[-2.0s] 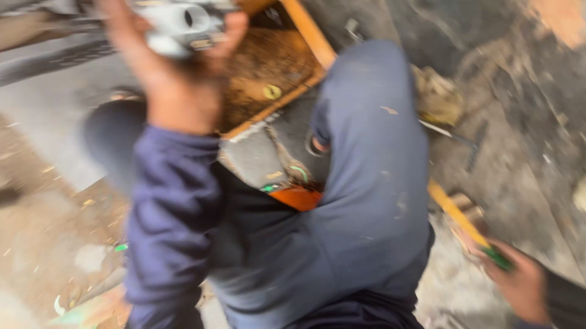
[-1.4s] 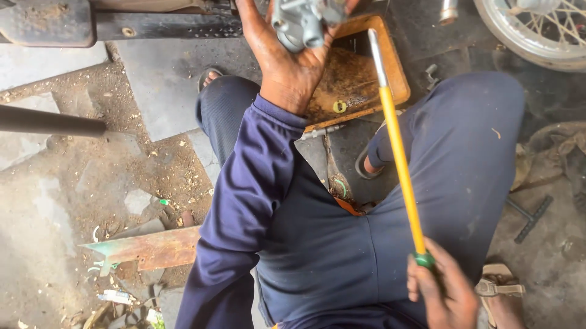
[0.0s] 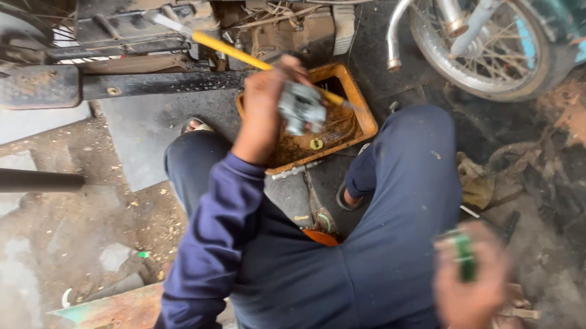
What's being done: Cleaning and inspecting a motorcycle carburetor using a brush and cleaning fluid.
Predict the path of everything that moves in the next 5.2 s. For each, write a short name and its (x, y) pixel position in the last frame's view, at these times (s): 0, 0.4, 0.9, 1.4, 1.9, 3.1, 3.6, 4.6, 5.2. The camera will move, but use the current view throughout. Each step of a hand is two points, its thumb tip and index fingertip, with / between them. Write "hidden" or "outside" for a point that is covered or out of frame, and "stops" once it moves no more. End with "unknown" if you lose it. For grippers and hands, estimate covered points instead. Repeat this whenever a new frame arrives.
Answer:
long yellow screwdriver shaft: (252, 60) (379, 142) (376, 139) (354, 119) (328, 110) (348, 101) (344, 102) (336, 101) (334, 103)
green screwdriver handle: (463, 256) (496, 211) (479, 215) (442, 191) (421, 165) (370, 159) (372, 163) (362, 164) (343, 176)
left hand: (287, 64)/(306, 82) (367, 142)/(353, 130) (358, 139)/(348, 132) (340, 127)/(332, 123) (326, 123)/(318, 122) (340, 121)/(331, 121) (334, 123)/(330, 121) (339, 122)/(349, 95) (327, 119)/(346, 91)
right hand: (450, 241)/(459, 234) (491, 207)/(519, 193) (476, 215)/(489, 206) (431, 192)/(441, 168) (410, 162)/(416, 144) (363, 157)/(368, 141) (365, 163)/(369, 147) (354, 173)/(353, 150) (339, 166)/(341, 154)

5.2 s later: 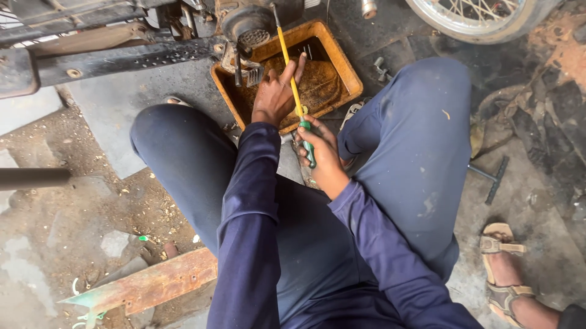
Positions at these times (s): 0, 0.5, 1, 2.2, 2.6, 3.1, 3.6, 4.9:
grey metal carburetor: hidden hidden (206, 61) (212, 35) (218, 39) (214, 44) (223, 43) (200, 54)
long yellow screwdriver shaft: (289, 66) (290, 60) (344, 110) (324, 145) (315, 141) (316, 145) (314, 143) (292, 134)
green screwdriver handle: (308, 143) (308, 119) (379, 219) (375, 247) (368, 240) (368, 242) (372, 245) (363, 230)
left hand: (288, 86)/(302, 52) (287, 87)/(300, 67) (174, 49)/(191, 44) (165, 25)/outside (166, 31)/(202, 3) (160, 32)/(216, 1) (175, 31)/(205, 13) (139, 21)/(170, 27)
right hand: (302, 132)/(304, 120) (302, 117)/(305, 108) (371, 219)/(370, 192) (370, 241)/(361, 211) (363, 237)/(355, 207) (363, 240)/(356, 209) (365, 243)/(359, 212) (351, 218)/(353, 196)

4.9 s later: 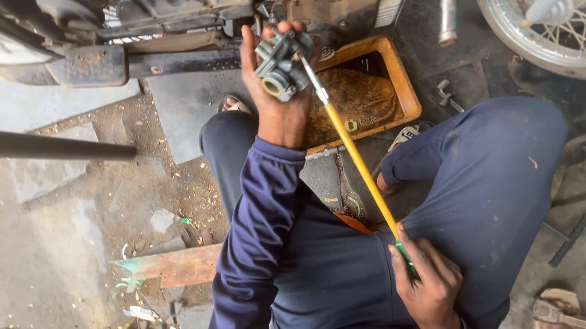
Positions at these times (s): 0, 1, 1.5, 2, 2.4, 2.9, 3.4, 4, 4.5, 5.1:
grey metal carburetor: (284, 62) (292, 59) (290, 58) (288, 58) (297, 58) (288, 58) (274, 58) (264, 65) (248, 64) (248, 62)
long yellow screwdriver shaft: (351, 148) (355, 146) (355, 144) (356, 142) (362, 143) (354, 148) (362, 152) (377, 142) (375, 134) (364, 127)
green screwdriver handle: (407, 260) (409, 256) (409, 255) (408, 252) (408, 255) (407, 268) (418, 272) (451, 253) (453, 239) (447, 227)
left hand: (240, 28)/(265, 36) (239, 36)/(274, 34) (234, 40)/(271, 40) (233, 41)/(270, 41) (236, 45)/(281, 24) (255, 53)/(271, 17) (265, 54)/(275, 21) (254, 57)/(269, 29) (242, 55)/(252, 24) (243, 50)/(252, 28)
right hand: (395, 244)/(403, 222) (395, 241)/(404, 223) (394, 240)/(403, 221) (393, 239)/(402, 220) (394, 239)/(404, 219) (391, 256)/(401, 230) (403, 260)/(410, 234) (437, 253)/(437, 220) (440, 244)/(441, 209) (425, 224)/(427, 192)

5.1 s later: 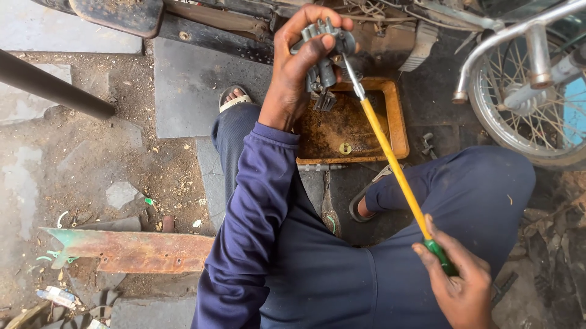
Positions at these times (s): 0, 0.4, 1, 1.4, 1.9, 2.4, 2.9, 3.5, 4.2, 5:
grey metal carburetor: (325, 53) (322, 49) (317, 49) (313, 43) (313, 42) (311, 42) (311, 45) (305, 45) (369, 52) outside
long yellow screwdriver shaft: (387, 149) (385, 147) (380, 144) (375, 142) (381, 140) (381, 138) (377, 140) (372, 138) (548, 200) outside
green screwdriver handle: (440, 258) (433, 255) (428, 250) (428, 256) (433, 247) (434, 247) (429, 247) (431, 258) (454, 300) outside
left hand: (329, 40)/(339, 25) (327, 39)/(334, 22) (320, 33)/(328, 17) (311, 29)/(320, 11) (311, 25)/(322, 10) (310, 24)/(319, 11) (307, 25)/(316, 13) (299, 24)/(311, 12) (376, 38)/(379, 21) outside
right hand: (420, 251)/(430, 222) (419, 257)/(424, 221) (412, 246)/(420, 214) (413, 252)/(417, 215) (421, 244)/(423, 210) (421, 246)/(422, 208) (416, 243)/(417, 208) (415, 241)/(414, 204) (459, 285)/(482, 270) outside

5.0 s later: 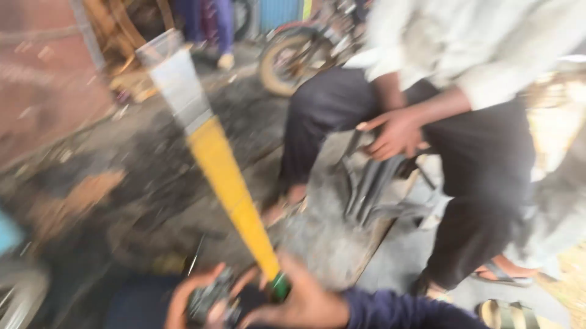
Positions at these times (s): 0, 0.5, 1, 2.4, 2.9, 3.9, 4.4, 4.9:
grey metal carburetor: (212, 300) outside outside outside outside outside outside outside
long yellow screwdriver shaft: (220, 169) (165, 193) (118, 260) hidden outside hidden outside outside
green screwdriver handle: (279, 287) (262, 293) outside outside outside outside outside outside
left hand: (212, 294)/(210, 279) (167, 312)/(167, 297) outside outside outside outside outside outside
right hand: (252, 318)/(272, 282) (252, 295)/(254, 286) outside outside outside outside outside outside

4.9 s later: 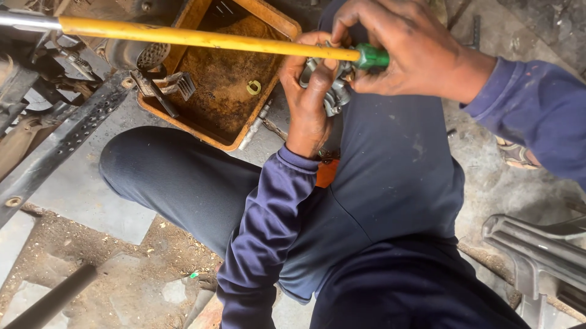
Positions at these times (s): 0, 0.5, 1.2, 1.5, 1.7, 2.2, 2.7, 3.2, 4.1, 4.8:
grey metal carburetor: (330, 80) (333, 73) (332, 68) (334, 67) (333, 73) (326, 76) (327, 63) (325, 64) (351, 56) (302, 67)
long yellow screwdriver shaft: (183, 37) outside outside outside outside outside outside outside outside outside
green screwdriver handle: (371, 58) (433, 47) (410, 68) (403, 67) (379, 67) (359, 50) (353, 34) (371, 39) (441, 70) (370, 58)
left hand: (331, 60)/(335, 48) (320, 54)/(337, 38) (332, 59)/(341, 43) (341, 59)/(341, 39) (332, 52)/(338, 30) (325, 47)/(329, 34) (316, 41)/(330, 26) (322, 45)/(334, 34) (345, 51)/(364, 28) (276, 51)/(298, 32)
right hand: (353, 70)/(347, 37) (395, 54)/(400, 17) (362, 68)/(397, 53) (366, 65)/(383, 45) (360, 68)/(370, 35) (352, 69)/(351, 37) (341, 69)/(340, 14) (343, 61)/(355, 31) (378, 66)/(437, 49) (332, 52)/(355, 38)

